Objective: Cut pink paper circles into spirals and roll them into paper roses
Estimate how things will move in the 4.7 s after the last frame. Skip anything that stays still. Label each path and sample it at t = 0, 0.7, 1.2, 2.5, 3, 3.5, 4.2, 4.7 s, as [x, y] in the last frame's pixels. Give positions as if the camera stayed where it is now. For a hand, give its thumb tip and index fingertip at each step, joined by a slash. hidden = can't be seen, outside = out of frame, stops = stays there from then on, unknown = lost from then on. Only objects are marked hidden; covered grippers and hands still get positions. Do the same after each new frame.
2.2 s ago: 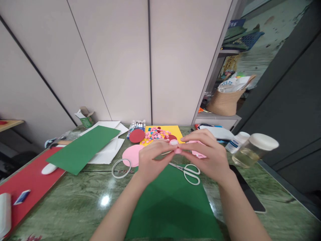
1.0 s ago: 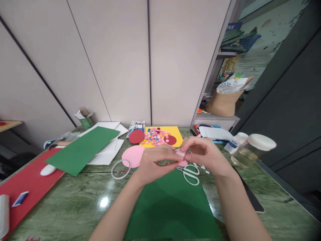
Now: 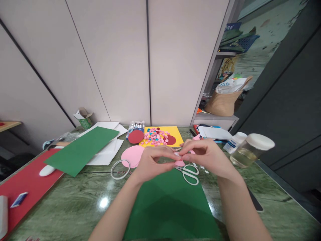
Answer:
small pink paper rose: [179, 159] [181, 165] [179, 162] [176, 160] [168, 157] [169, 159] [172, 169] [168, 166]
left hand: [179, 167]/[182, 161] [179, 169]/[185, 166] [178, 168]/[182, 164] [176, 168]/[177, 162] [166, 159]/[168, 156] [167, 162]/[169, 158] [170, 173]/[172, 167] [166, 171]/[168, 165]
right hand: [181, 157]/[179, 156] [182, 156]/[182, 163] [186, 145]/[183, 155] [179, 157]/[175, 156] [175, 155]/[172, 155] [175, 156]/[173, 158] [177, 157]/[176, 162] [180, 159]/[180, 163]

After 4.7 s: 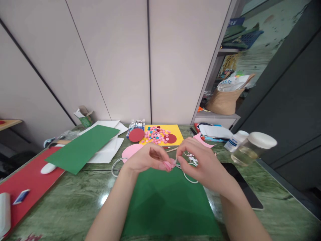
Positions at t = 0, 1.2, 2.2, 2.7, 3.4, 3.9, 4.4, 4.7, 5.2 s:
small pink paper rose: [170, 165] [168, 159] [166, 158] [166, 158] [165, 154] [169, 174] [171, 179] stops
left hand: [167, 170]/[169, 163] [166, 163]/[167, 157] [165, 161]/[166, 155] [165, 161]/[166, 155] [165, 157]/[166, 153] [169, 180]/[172, 176] [169, 186]/[175, 182] [170, 186]/[175, 183] [171, 184]/[171, 175]
right hand: [181, 158]/[182, 162] [181, 163]/[180, 164] [177, 160]/[180, 166] [178, 160]/[180, 166] [203, 151]/[202, 153] [180, 175]/[179, 168] [180, 183]/[175, 180] [180, 184]/[176, 180] [178, 182]/[180, 181]

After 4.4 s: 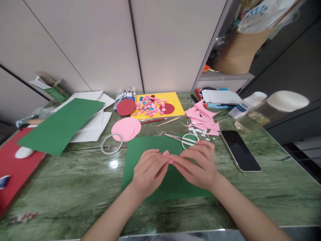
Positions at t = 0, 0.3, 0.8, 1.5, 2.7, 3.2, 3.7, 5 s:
left hand: [165, 164]/[172, 161] [166, 163]/[172, 161] [167, 162]/[167, 152] [167, 159]/[169, 159] [166, 162]/[171, 161] [168, 159]/[170, 158] [167, 160]/[170, 160] [168, 167]/[170, 162]
right hand: [178, 161]/[172, 159] [178, 161]/[173, 159] [175, 159]/[178, 159] [174, 161]/[175, 162] [173, 160]/[175, 160] [174, 163]/[174, 160] [174, 163]/[174, 162] [174, 161]/[181, 163]

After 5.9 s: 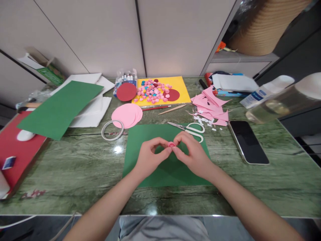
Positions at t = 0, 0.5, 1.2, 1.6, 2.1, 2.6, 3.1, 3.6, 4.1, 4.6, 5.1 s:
small pink paper rose: [171, 145] [168, 141] [163, 140] [164, 138] [166, 138] [166, 138] [166, 138] [167, 139] [166, 137] [167, 138] [168, 139]
wooden sculpting stick: [173, 109] [173, 109] [173, 109] [200, 127] [182, 140] [181, 141] [180, 152] [180, 156] [175, 157] [176, 158] [179, 161]
left hand: [173, 148]/[172, 148] [170, 143]/[169, 138] [165, 138]/[163, 135] [164, 138]/[164, 133] [167, 138]/[166, 134] [167, 138]/[165, 134] [167, 138]/[165, 134] [169, 141]/[165, 135] [166, 139]/[164, 134] [168, 140]/[165, 136] [169, 141]/[166, 137]
right hand: [173, 147]/[177, 149] [171, 143]/[173, 144] [176, 111]/[174, 111] [186, 127]/[186, 124] [180, 143]/[175, 142] [177, 144]/[172, 144] [171, 146]/[173, 149] [171, 147]/[179, 155] [172, 150]/[166, 148] [171, 151]/[174, 153] [170, 151]/[178, 155]

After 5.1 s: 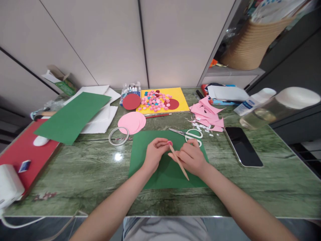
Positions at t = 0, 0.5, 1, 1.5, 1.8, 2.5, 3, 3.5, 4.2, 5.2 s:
wooden sculpting stick: [180, 163] [178, 163] [182, 167] [181, 141] [182, 142] [186, 140] [187, 147] [187, 147] [184, 146] [182, 141]
right hand: [172, 154]/[179, 158] [173, 154]/[171, 152] [173, 156]/[180, 159] [171, 146]/[177, 143] [172, 145]/[178, 144] [174, 145]/[183, 144] [171, 151]/[181, 147] [173, 151]/[182, 148] [172, 147]/[181, 146] [174, 143]/[175, 144]

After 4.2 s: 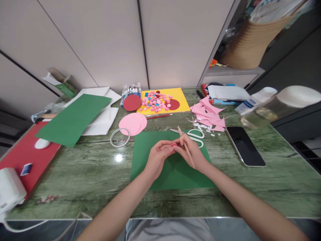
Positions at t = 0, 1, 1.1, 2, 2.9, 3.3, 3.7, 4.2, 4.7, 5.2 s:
small pink paper rose: [174, 145] [171, 144] [171, 145] [171, 143] [171, 143] [172, 144] [172, 145] [172, 142] [167, 142] [168, 144]
left hand: [173, 148]/[172, 144] [171, 144]/[167, 139] [172, 145]/[167, 140] [171, 143]/[170, 140] [171, 143]/[169, 141] [172, 145]/[169, 139] [173, 147]/[169, 143] [172, 144]/[171, 140] [168, 143]/[165, 135] [167, 141]/[164, 138]
right hand: [174, 147]/[183, 147] [176, 144]/[177, 144] [176, 144]/[177, 144] stops

